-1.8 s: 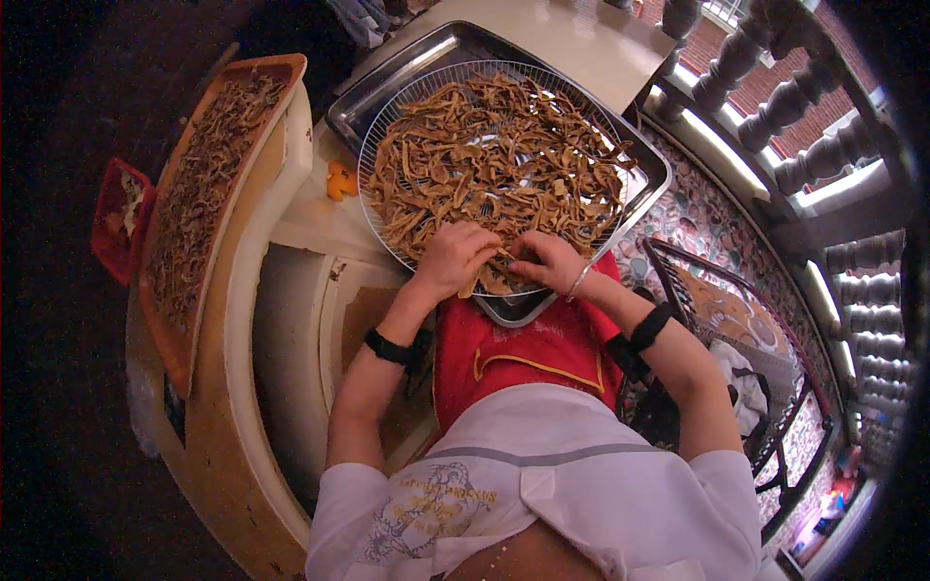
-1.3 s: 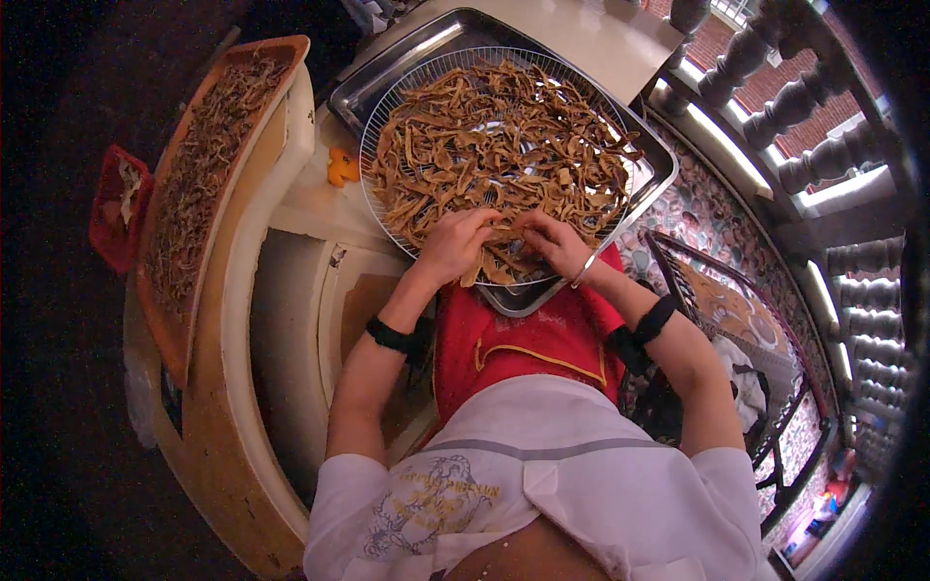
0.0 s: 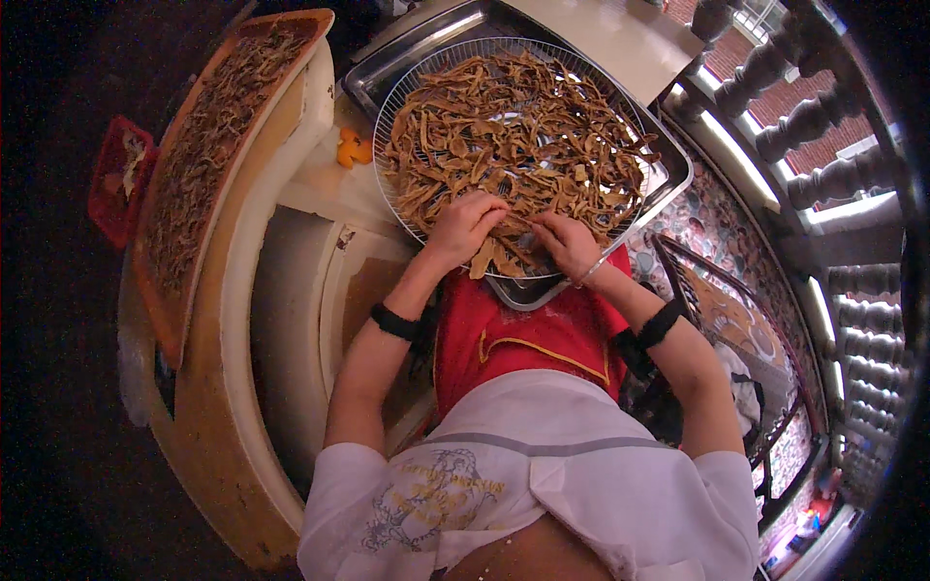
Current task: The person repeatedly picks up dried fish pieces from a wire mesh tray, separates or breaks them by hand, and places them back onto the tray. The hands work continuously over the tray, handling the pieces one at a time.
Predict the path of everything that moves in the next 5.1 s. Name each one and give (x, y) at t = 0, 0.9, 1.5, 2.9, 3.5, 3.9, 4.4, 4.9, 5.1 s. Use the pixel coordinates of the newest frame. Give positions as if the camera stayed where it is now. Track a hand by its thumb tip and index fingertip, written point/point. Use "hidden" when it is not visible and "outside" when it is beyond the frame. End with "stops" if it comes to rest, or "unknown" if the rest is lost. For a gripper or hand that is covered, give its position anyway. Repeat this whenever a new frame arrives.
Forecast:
dried fish piece: hidden hidden hidden hidden (466, 214) (475, 206) (481, 215) (486, 207) (507, 213)
left hand: (499, 215)/(502, 206) (513, 231)/(496, 227) (512, 225)/(503, 224) (453, 203)/(456, 187) (460, 220)/(453, 216) (469, 208)/(470, 208) (475, 223)/(474, 213) (477, 218)/(475, 207) (501, 217)/(502, 201)

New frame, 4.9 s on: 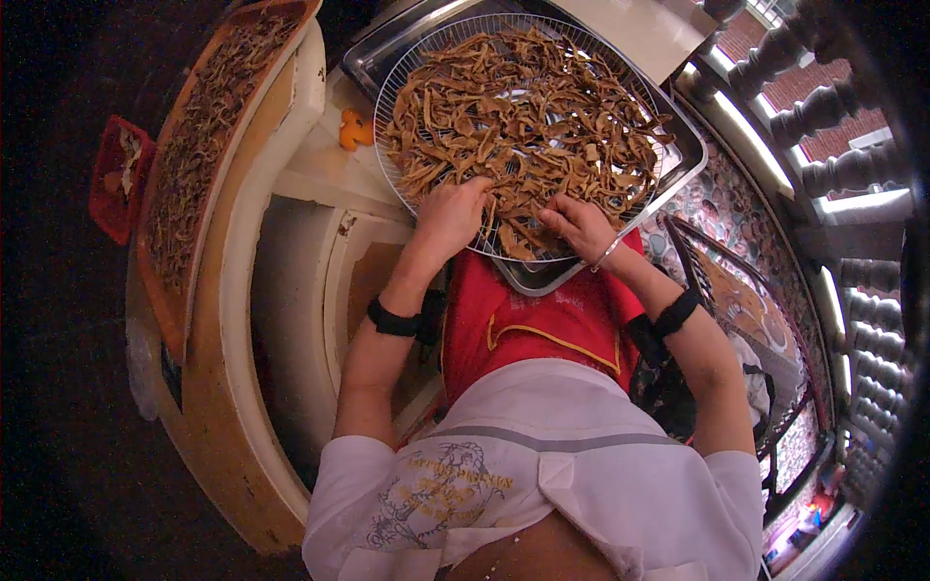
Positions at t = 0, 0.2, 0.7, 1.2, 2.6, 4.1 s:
dried fish piece: (494, 187) (515, 195) (535, 215) (533, 213) hidden hidden
left hand: (485, 199)/(483, 187) (509, 199)/(510, 182) (524, 216)/(523, 207) (520, 214)/(516, 209) (527, 235)/(527, 221) (522, 227)/(539, 201)
right hand: (543, 217)/(545, 214) (542, 225)/(545, 220) (544, 227)/(542, 217) (548, 213)/(542, 208) (540, 244)/(538, 228) (545, 220)/(546, 213)

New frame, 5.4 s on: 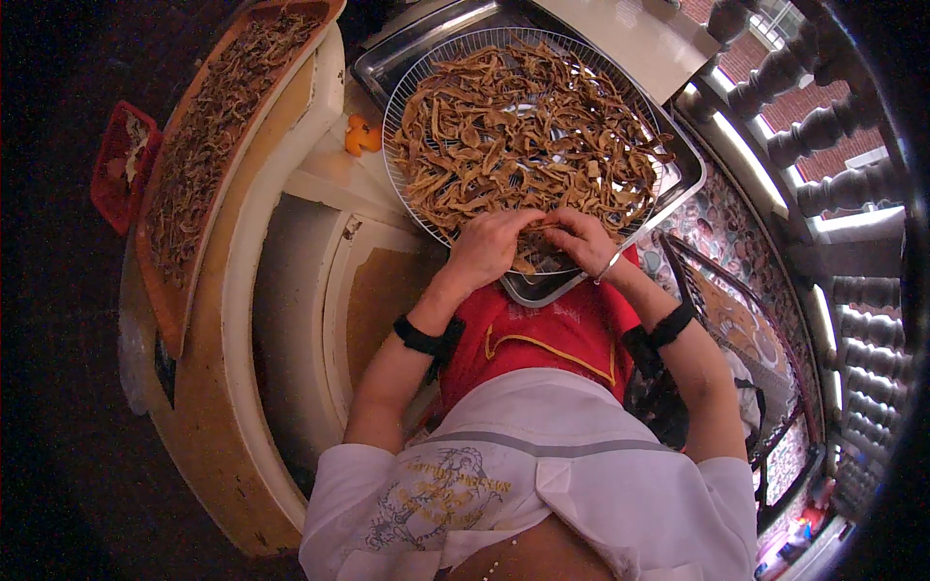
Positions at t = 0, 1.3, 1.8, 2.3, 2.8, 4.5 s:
left hand: (514, 232)/(536, 213) (515, 233)/(530, 216) (529, 237)/(528, 225) (529, 232)/(529, 223) (526, 232)/(520, 223) (534, 242)/(529, 232)

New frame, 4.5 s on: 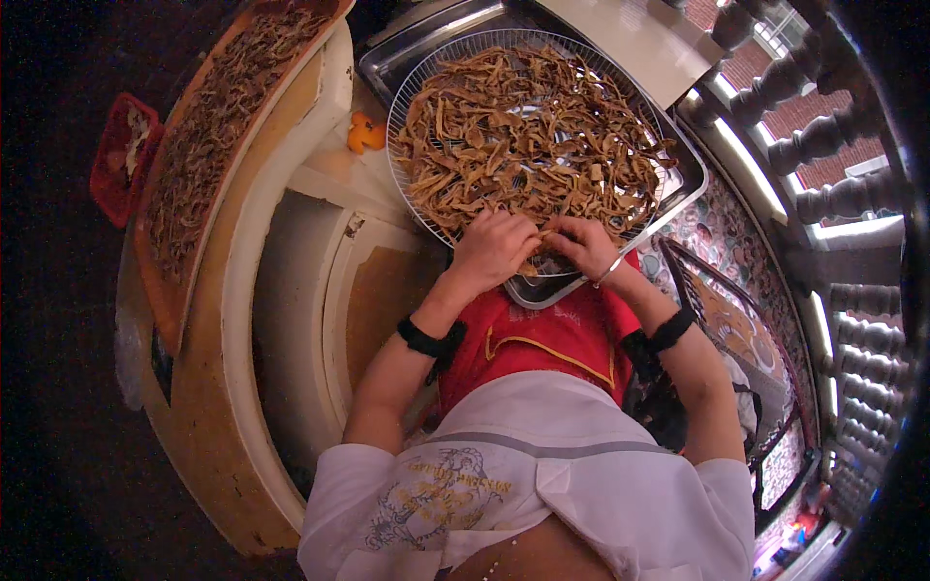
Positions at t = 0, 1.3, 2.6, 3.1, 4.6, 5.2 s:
left hand: (536, 244)/(530, 234) (527, 226)/(521, 226) (534, 233)/(526, 227) (536, 246)/(535, 227) (527, 230)/(526, 218) (518, 228)/(520, 219)

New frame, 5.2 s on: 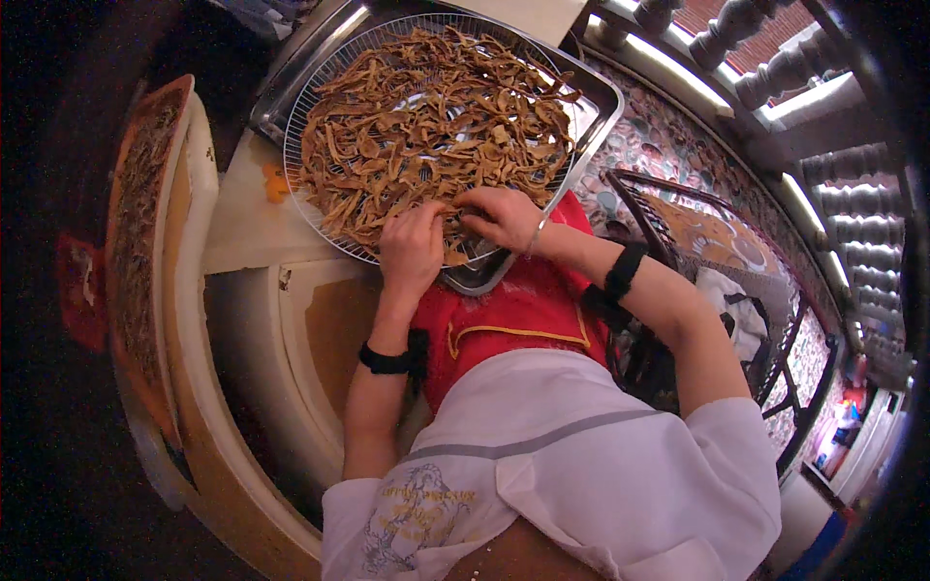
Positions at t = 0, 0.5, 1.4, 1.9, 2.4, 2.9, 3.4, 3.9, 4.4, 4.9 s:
left hand: (439, 219)/(438, 210) (438, 223)/(440, 211) (437, 221)/(433, 207) (451, 228)/(448, 208) (456, 236)/(460, 223) (445, 222)/(451, 209) (456, 261)/(462, 239) (430, 237)/(435, 225) (440, 215)/(438, 205) (430, 202)/(423, 191)
right hand: (468, 221)/(457, 203) (470, 211)/(464, 204) (466, 210)/(459, 195) (468, 221)/(467, 207) (477, 194)/(475, 203) (482, 226)/(467, 217) (481, 237)/(469, 223) (480, 231)/(476, 221) (473, 225)/(469, 210) (489, 206)/(468, 184)

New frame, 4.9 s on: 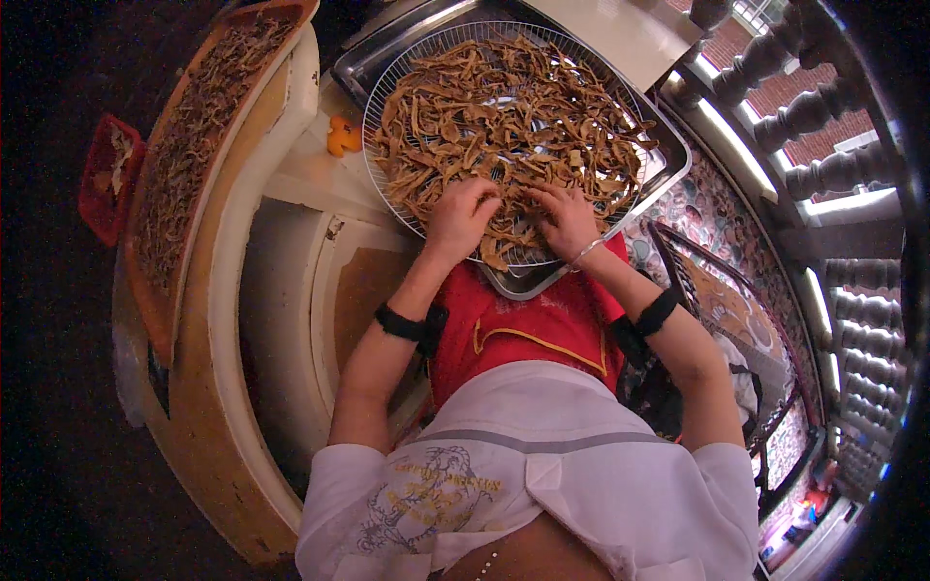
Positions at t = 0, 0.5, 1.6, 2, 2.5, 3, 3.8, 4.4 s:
left hand: (495, 201)/(492, 188) (506, 222)/(507, 209) (490, 194)/(491, 181) (485, 191)/(489, 174) (504, 209)/(502, 189) (500, 212)/(506, 198) (505, 217)/(503, 210) (513, 218)/(517, 188)
right hand: (544, 222)/(532, 196) (545, 226)/(531, 203) (566, 199)/(570, 167) (572, 185)/(575, 172) (564, 211)/(558, 179) (550, 205)/(563, 187) (575, 203)/(563, 180) (562, 200)/(556, 188)

